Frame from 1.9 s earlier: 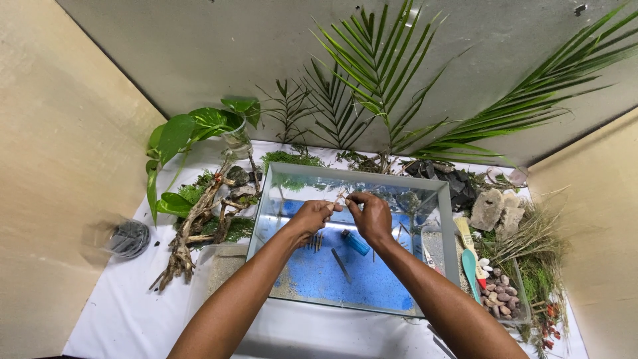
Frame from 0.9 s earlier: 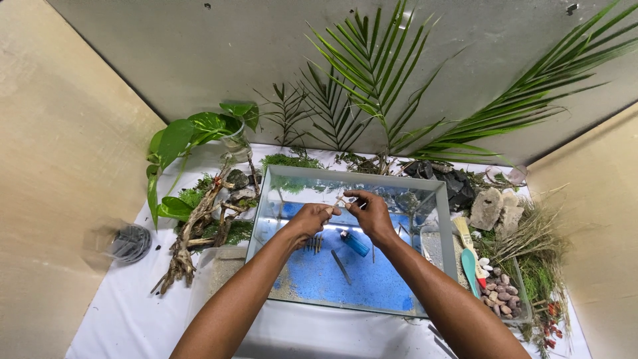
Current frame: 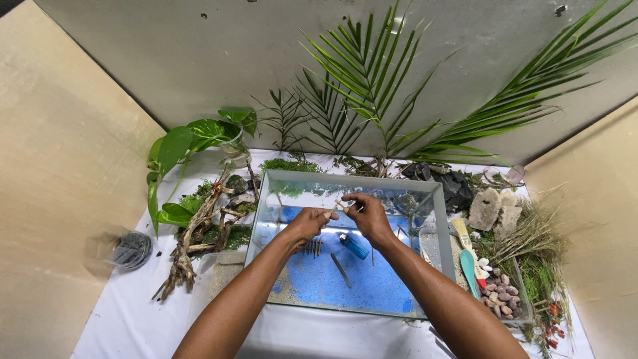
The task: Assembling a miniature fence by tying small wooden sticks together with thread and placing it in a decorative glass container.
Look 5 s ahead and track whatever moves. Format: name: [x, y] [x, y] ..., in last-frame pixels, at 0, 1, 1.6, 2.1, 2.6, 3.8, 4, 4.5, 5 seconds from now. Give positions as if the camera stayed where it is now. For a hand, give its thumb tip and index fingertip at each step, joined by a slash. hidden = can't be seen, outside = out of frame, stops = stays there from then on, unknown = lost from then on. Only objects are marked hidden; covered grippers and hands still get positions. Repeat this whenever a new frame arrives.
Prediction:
small wooden stick fence piece: [339, 206] [343, 210] [339, 214] [339, 212] [338, 211] [327, 212] stops
right hand: [344, 211]/[342, 199] [353, 194]/[349, 202] [349, 212]/[352, 217] [347, 211]/[351, 215] [345, 211]/[348, 216] [400, 233]/[400, 234] [397, 237]/[396, 238] [375, 244]/[387, 236] [365, 244]/[363, 239]

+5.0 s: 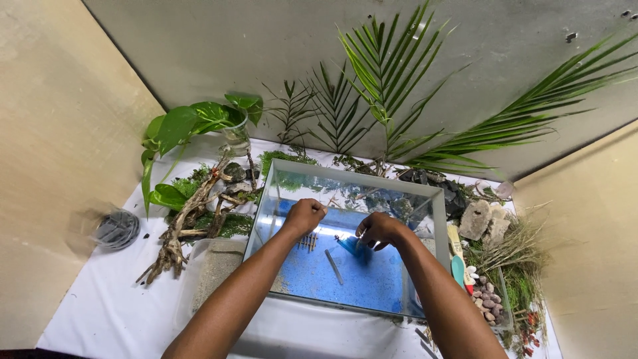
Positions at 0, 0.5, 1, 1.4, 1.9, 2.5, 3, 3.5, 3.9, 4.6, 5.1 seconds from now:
small wooden stick fence piece: [327, 206] [331, 207] [330, 206] [330, 203] [333, 206] [333, 204] [331, 200] [335, 200] [334, 195] stops
blue lighter: [348, 245] [348, 245] [348, 245] [348, 245] [348, 245] [348, 245] [348, 235] [350, 219] [351, 221] [350, 221] [345, 224]
short wooden sticks: [360, 239] [333, 232] [329, 230] [329, 230] [341, 262] stops
right hand: [361, 242]/[359, 238] [338, 230]/[338, 233] [330, 227]/[331, 225] [345, 222]/[347, 221] [348, 227]/[351, 225] [338, 212]/[339, 214] [341, 230]/[343, 229] [340, 228]/[347, 222] [339, 208]/[339, 209] [337, 202]/[339, 213] [350, 204]/[334, 222]

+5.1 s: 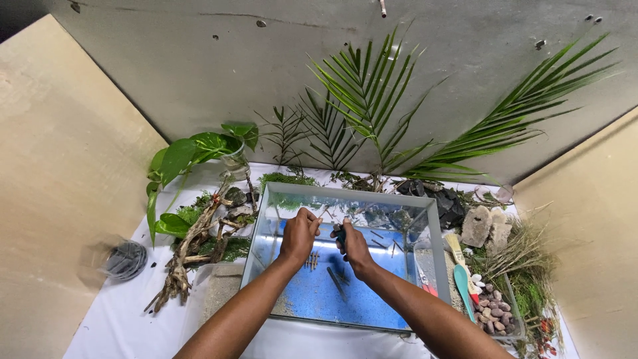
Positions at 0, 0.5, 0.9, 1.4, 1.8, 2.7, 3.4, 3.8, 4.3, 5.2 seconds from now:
small wooden stick fence piece: [325, 211] [324, 212] [326, 215] [330, 217] stops
blue lighter: [341, 238] [349, 225] [358, 221] [342, 236] [343, 241] [340, 237] [341, 235] [341, 234] [342, 235] [343, 246]
left hand: [318, 219]/[315, 222] [316, 219]/[314, 219] [314, 224]/[316, 220] [319, 225]/[319, 221] stops
right hand: [346, 218]/[331, 238] [338, 223]/[345, 224] [352, 216]/[349, 227] [350, 216]/[333, 240] [342, 219]/[339, 231] [343, 224]/[334, 238] [345, 220]/[335, 239] [346, 221]/[335, 239] [345, 221]/[334, 239] [341, 240]/[342, 247]

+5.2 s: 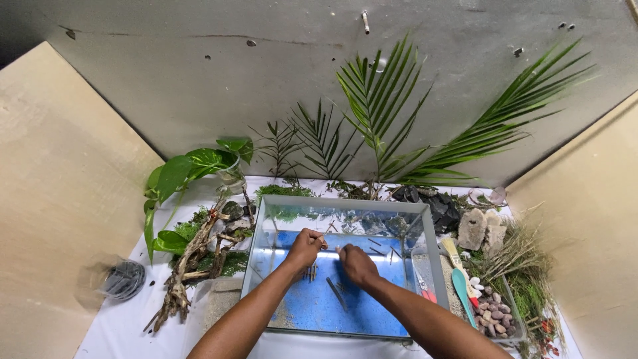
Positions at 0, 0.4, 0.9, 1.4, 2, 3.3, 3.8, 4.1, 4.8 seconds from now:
small wooden stick fence piece: [329, 228] [327, 227] [326, 233] [332, 227] [339, 231] [341, 231] stops
blue lighter: [341, 254] [338, 265] [348, 271] stops
left hand: [321, 238]/[320, 235] [321, 238]/[320, 234] [314, 231]/[315, 228] [323, 236]/[327, 229] [326, 234]/[335, 238] [333, 237]/[340, 245] [333, 237]/[340, 246] [333, 237]/[340, 246] [335, 241]/[341, 250]
right hand: [339, 249]/[341, 255] [336, 253]/[339, 253] [326, 241]/[328, 245] [338, 233]/[341, 239] [348, 237]/[351, 240] [347, 237]/[351, 245] [348, 237]/[352, 246] [347, 235]/[351, 247] [344, 238]/[347, 237]

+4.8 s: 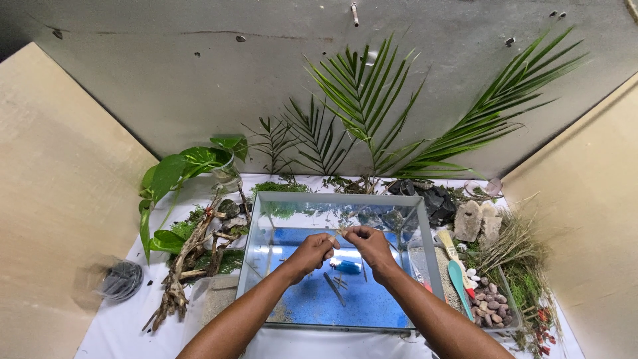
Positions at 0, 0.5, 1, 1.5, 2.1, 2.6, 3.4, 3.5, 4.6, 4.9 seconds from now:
small wooden stick fence piece: [339, 231] [340, 239] [341, 241] [343, 237] [346, 236] [333, 244] [324, 238] [323, 234] [328, 238] [328, 239]
blue lighter: [346, 266] [346, 266] [346, 266] [346, 266] [346, 266] [346, 266] [340, 261] [343, 248] [332, 251] [332, 250]
left hand: [332, 238]/[338, 247] [336, 242]/[341, 252] [338, 243]/[342, 254] [336, 241]/[341, 251] [333, 246]/[340, 245] [321, 251]/[321, 250] [313, 248]/[316, 249] [311, 247]/[313, 247] [324, 253]/[323, 252] [325, 253]/[324, 252]
right hand: [341, 234]/[344, 233] [341, 240]/[341, 241] [341, 240]/[341, 243] [344, 233]/[346, 236] [351, 224]/[348, 233] [370, 227]/[369, 230] [347, 267]/[350, 255] [345, 259]/[351, 249] [330, 246]/[333, 259] [336, 238]/[335, 259]

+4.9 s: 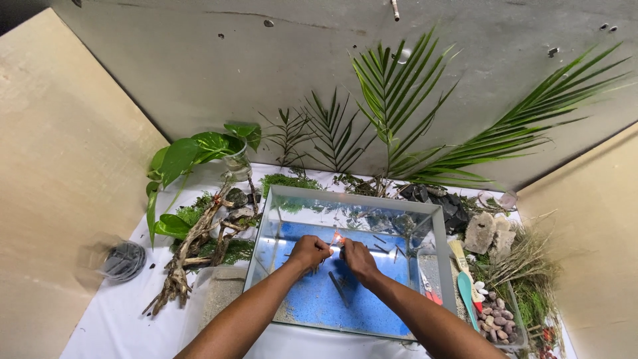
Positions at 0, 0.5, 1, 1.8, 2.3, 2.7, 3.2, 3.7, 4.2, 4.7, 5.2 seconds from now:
small wooden stick fence piece: [335, 237] [335, 237] [335, 238] [336, 238] [336, 239] [331, 232] [330, 233] [330, 231] [328, 227] stops
blue lighter: [342, 251] [341, 250] [342, 250] [343, 250] [343, 250] [355, 250] [363, 251] stops
short wooden sticks: [343, 282] [343, 282] [343, 282] [343, 282] [343, 282] [343, 282] [343, 282] [342, 280] [344, 250] [330, 248] [324, 244]
left hand: [332, 252]/[330, 250] [331, 251]/[329, 249] [331, 252]/[330, 251] [330, 252]/[329, 250] [330, 252]/[328, 251] [325, 247]/[324, 245] [327, 246]/[326, 244] [328, 245]/[326, 244] [326, 242]/[326, 241] [331, 237]/[329, 237] [326, 235]/[324, 235]
right hand: [346, 238]/[342, 260] [342, 246]/[343, 254] [343, 248]/[345, 252] [344, 250]/[346, 256] [345, 245]/[344, 256] [356, 251]/[360, 246] [351, 272]/[350, 275] [348, 280]/[349, 279] [348, 258]/[345, 253] [329, 250]/[331, 250] [347, 228]/[347, 227]

